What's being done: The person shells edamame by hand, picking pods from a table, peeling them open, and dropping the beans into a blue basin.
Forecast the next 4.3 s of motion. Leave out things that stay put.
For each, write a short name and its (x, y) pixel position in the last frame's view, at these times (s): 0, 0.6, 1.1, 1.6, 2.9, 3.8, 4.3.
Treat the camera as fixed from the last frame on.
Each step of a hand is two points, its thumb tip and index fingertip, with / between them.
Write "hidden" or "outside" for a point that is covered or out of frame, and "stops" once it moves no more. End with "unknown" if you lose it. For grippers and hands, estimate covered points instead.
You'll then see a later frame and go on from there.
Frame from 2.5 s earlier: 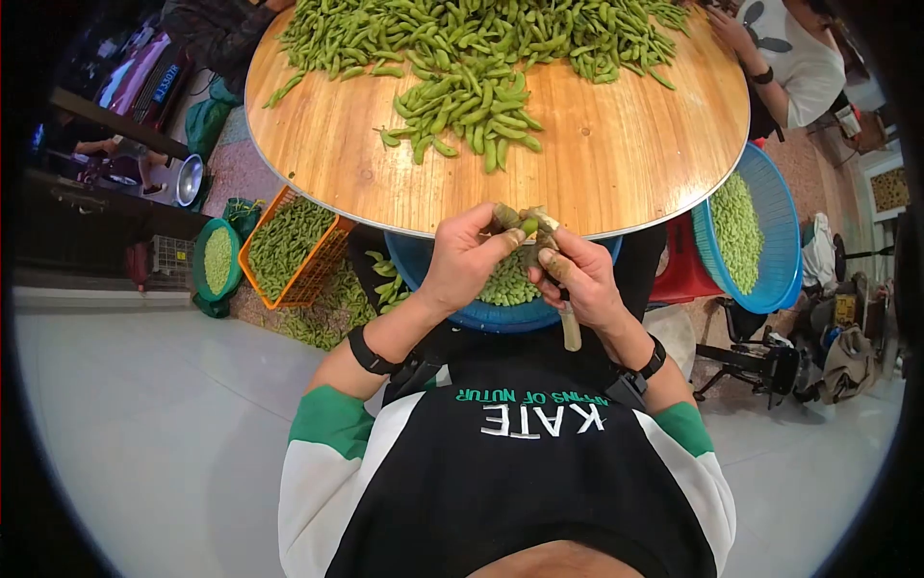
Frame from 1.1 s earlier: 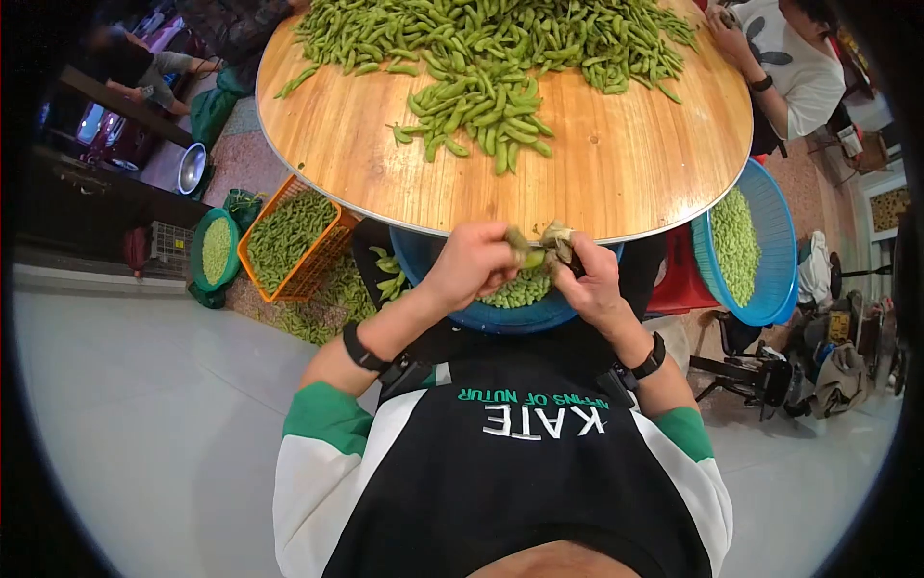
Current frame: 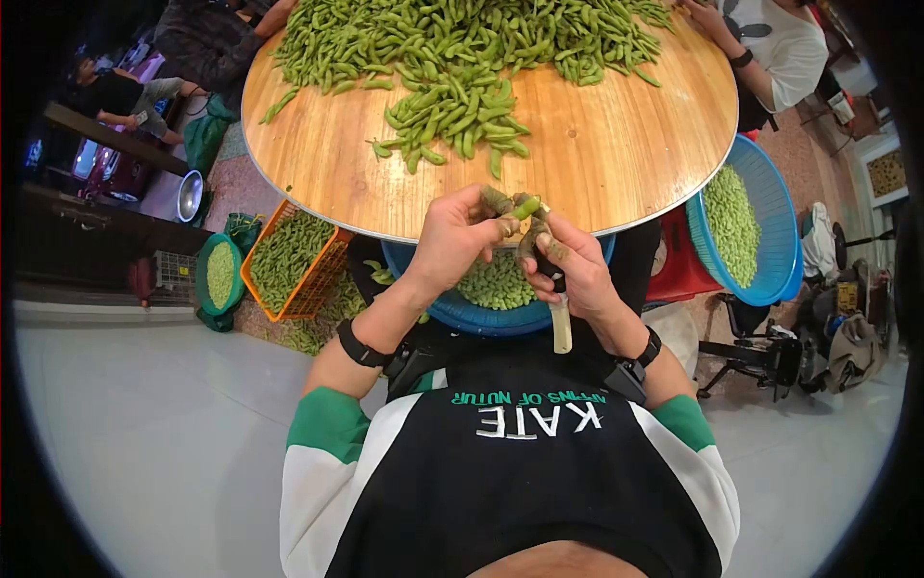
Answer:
small knife with black and cream body: (559, 299) (561, 302) (568, 313) (566, 317) (565, 280) (554, 299) (560, 297)
green edamame pod: (525, 210) (536, 220) (530, 231) (537, 238) (534, 265) hidden hidden
left hand: (516, 222)/(515, 214) (519, 226)/(517, 219) (516, 248)/(511, 237) (519, 243)/(519, 254) (509, 282)/(518, 265) (415, 135)/(413, 125) (520, 223)/(521, 223)
right hand: (545, 237)/(518, 210) (550, 242)/(526, 223) (555, 242)/(536, 235) (551, 252)/(526, 235) (547, 275)/(541, 257) (533, 264)/(519, 235) (549, 242)/(523, 223)

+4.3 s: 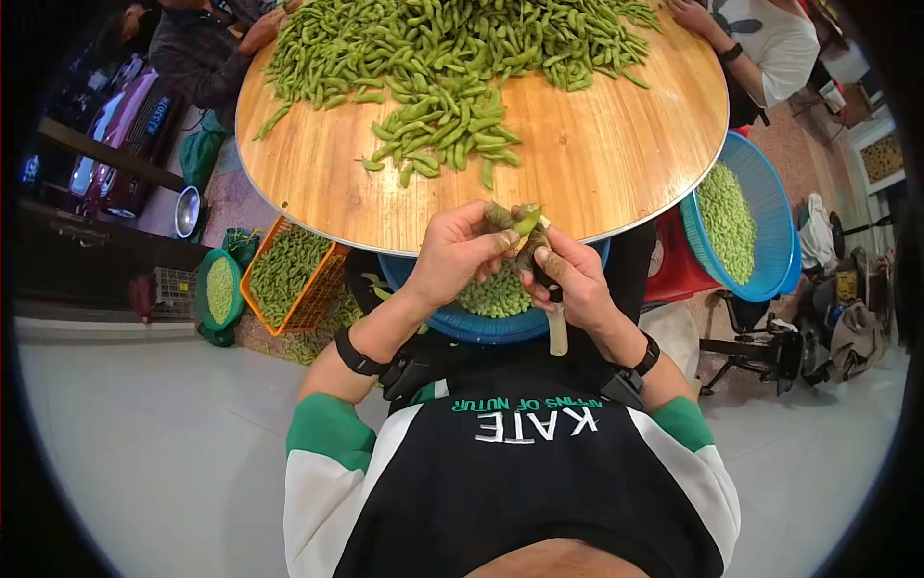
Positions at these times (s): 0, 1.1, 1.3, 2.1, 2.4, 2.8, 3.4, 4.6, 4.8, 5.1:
small knife with black and cream body: (554, 305) (571, 324) (563, 332) (573, 326) (584, 318) (575, 317) (561, 306) (544, 283) (563, 315) (569, 323)
green edamame pod: (525, 224) (522, 248) (521, 245) (521, 250) (543, 249) (411, 269) hidden hidden hidden hidden
green edamame pod: hidden hidden hidden hidden hidden hidden (391, 149) (514, 247) (522, 238) (520, 249)
left hand: (512, 233)/(513, 233) (513, 260)/(507, 248) (518, 263)/(507, 253) (524, 249)/(537, 250) (532, 265)/(546, 250) (403, 277)/(398, 273) (393, 163)/(395, 158) (511, 235)/(513, 241) (517, 251)/(519, 231) (516, 259)/(526, 240)
right hand: (542, 251)/(515, 233) (552, 255)/(533, 250) (546, 260)/(525, 257) (541, 271)/(523, 261) (565, 263)/(547, 253) (556, 269)/(538, 241) (540, 257)/(521, 234) (529, 270)/(518, 237) (548, 251)/(532, 247) (554, 253)/(533, 249)

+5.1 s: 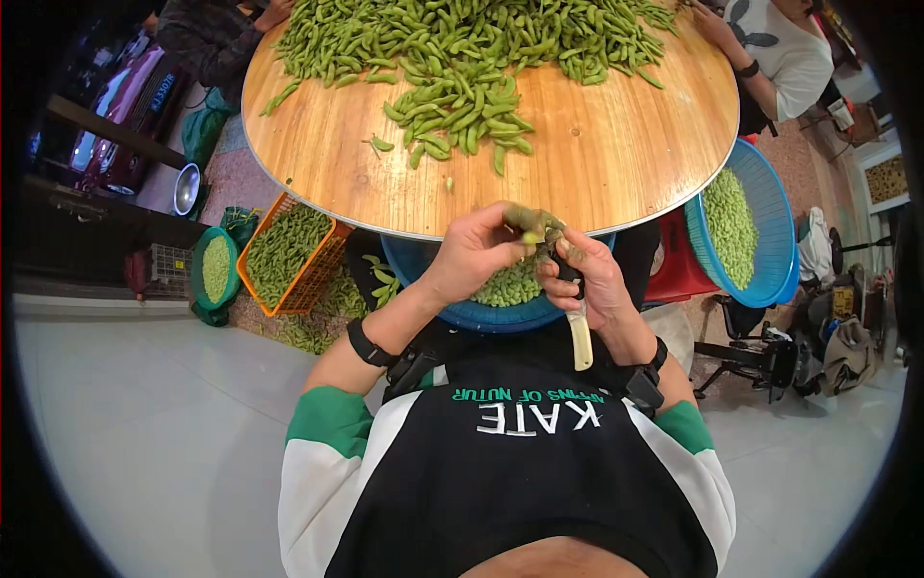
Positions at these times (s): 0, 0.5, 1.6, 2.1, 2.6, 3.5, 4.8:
small knife with black and cream body: (576, 314) (573, 310) (567, 273) (569, 299) (568, 302) (557, 297) (575, 320)
small pale green edamame bean: (449, 184) (449, 184) (424, 177) hidden hidden hidden hidden
left hand: (527, 245)/(538, 227) (522, 252)/(526, 251) (447, 193)/(448, 183) (493, 276)/(496, 265) (463, 182)/(473, 166) (541, 228)/(542, 219) (529, 246)/(523, 239)
right hand: (564, 242)/(544, 237) (551, 257)/(530, 250) (535, 275)/(537, 255) (544, 260)/(538, 247) (547, 262)/(535, 241) (551, 242)/(534, 219) (571, 242)/(541, 228)

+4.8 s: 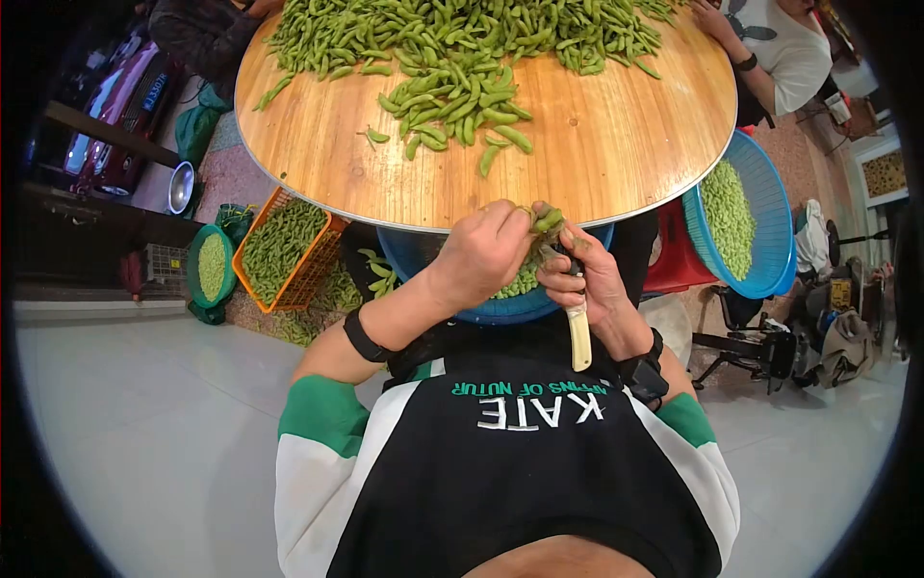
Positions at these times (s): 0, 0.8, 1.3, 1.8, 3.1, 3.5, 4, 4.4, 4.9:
small knife with black and cream body: (576, 311) (566, 285) (552, 283) (602, 259) (593, 264) (584, 279) (581, 288) (577, 298) (577, 245)
green edamame pod: (547, 221) (544, 278) hidden hidden hidden hidden hidden hidden hidden
green edamame pod: hidden hidden hidden hidden (573, 164) (567, 187) (555, 200) (547, 205) (549, 222)
left hand: (528, 236)/(523, 229) (533, 287)/(527, 290) (385, 283)/(391, 270) (455, 261)/(460, 258) (565, 166)/(564, 167) (548, 191)/(551, 192) (530, 182)/(538, 191) (532, 219)/(534, 205) (533, 244)/(526, 242)
right hand: (571, 232)/(540, 218) (550, 281)/(553, 271) (548, 284)/(533, 259) (582, 230)/(579, 208) (594, 195)/(575, 167) (583, 215)/(559, 182) (580, 218)/(560, 205) (570, 223)/(545, 201) (556, 230)/(562, 200)

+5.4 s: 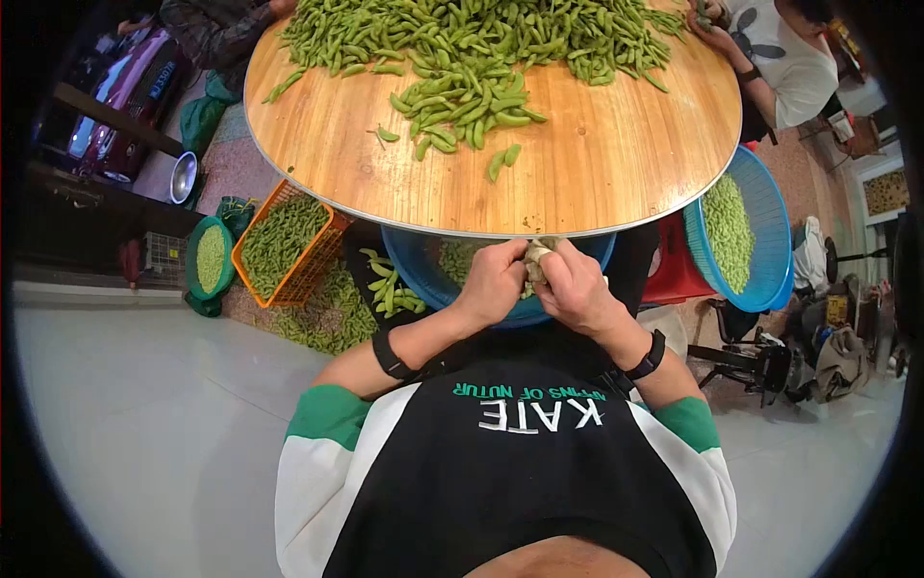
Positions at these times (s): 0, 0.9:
left hand: (526, 267)/(532, 266) (471, 213)/(461, 208)

